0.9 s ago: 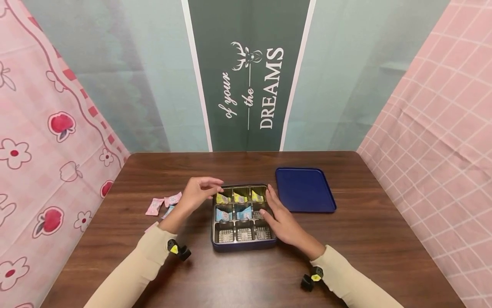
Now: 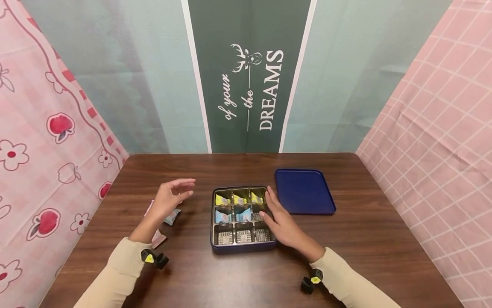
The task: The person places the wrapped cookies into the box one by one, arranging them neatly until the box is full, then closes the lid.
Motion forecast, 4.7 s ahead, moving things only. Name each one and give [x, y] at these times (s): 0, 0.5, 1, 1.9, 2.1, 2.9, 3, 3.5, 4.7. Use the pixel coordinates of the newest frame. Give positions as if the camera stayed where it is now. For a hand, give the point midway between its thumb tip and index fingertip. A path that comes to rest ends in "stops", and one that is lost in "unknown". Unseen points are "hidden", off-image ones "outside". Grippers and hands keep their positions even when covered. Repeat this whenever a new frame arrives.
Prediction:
pink wrapped cookie: [174, 201] [174, 201] [174, 201] [173, 199] [173, 199] [171, 199] [171, 199] [174, 196] [188, 197]
left hand: [197, 188] [180, 193] [175, 197] [174, 203] [174, 204] [172, 201] [172, 200] [173, 198] [187, 199]

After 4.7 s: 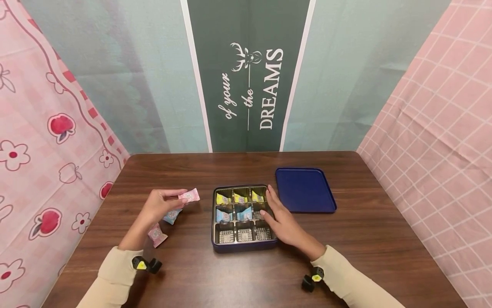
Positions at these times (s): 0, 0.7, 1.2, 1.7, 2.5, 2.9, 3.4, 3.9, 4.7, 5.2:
pink wrapped cookie: [189, 197] [197, 202] [203, 206] [209, 210] [218, 218] [219, 220] [221, 222] [222, 224] [224, 226] [224, 228]
left hand: [188, 198] [195, 201] [202, 206] [209, 210] [218, 217] [219, 219] [221, 222] [222, 223] [225, 225] [225, 227]

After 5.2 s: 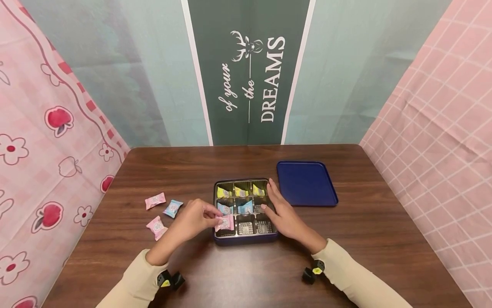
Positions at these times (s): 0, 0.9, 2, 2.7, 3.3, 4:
left hand: [226, 221] [228, 223] [200, 215] [173, 216] [162, 220] [159, 225]

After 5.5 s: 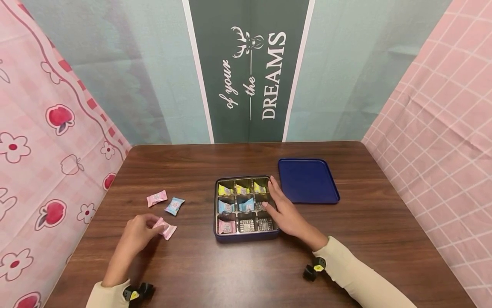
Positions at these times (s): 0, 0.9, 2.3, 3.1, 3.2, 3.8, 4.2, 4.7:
pink wrapped cookie: [165, 228] [162, 226] [180, 218] [193, 217] [196, 217] [207, 216] [214, 216] [222, 216]
left hand: [164, 228] [162, 225] [176, 218] [190, 218] [192, 218] [205, 216] [212, 216] [220, 216]

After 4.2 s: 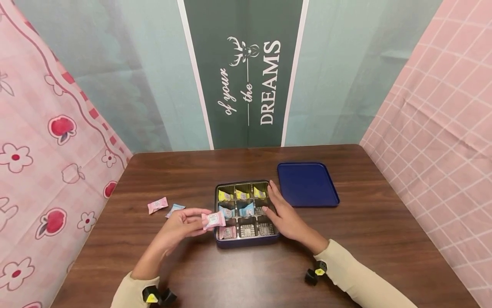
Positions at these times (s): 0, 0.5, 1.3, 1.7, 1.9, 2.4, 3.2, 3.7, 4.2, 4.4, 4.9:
pink wrapped cookie: [214, 221] [222, 220] [229, 219] [232, 219] [234, 219] [238, 222] [247, 228] stops
left hand: [212, 220] [220, 221] [228, 220] [231, 219] [233, 219] [238, 222] [246, 228] stops

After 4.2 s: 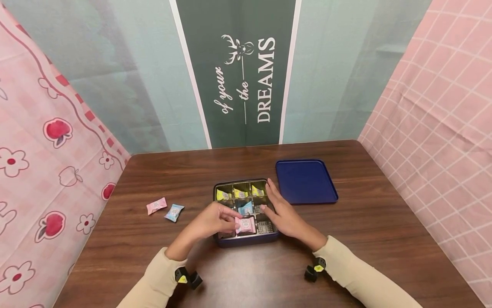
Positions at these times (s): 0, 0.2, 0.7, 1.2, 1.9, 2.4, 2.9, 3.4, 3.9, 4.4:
left hand: [245, 226] [245, 226] [246, 225] [245, 225] [236, 219] [215, 211] [186, 207] [165, 207] [170, 211] [175, 211]

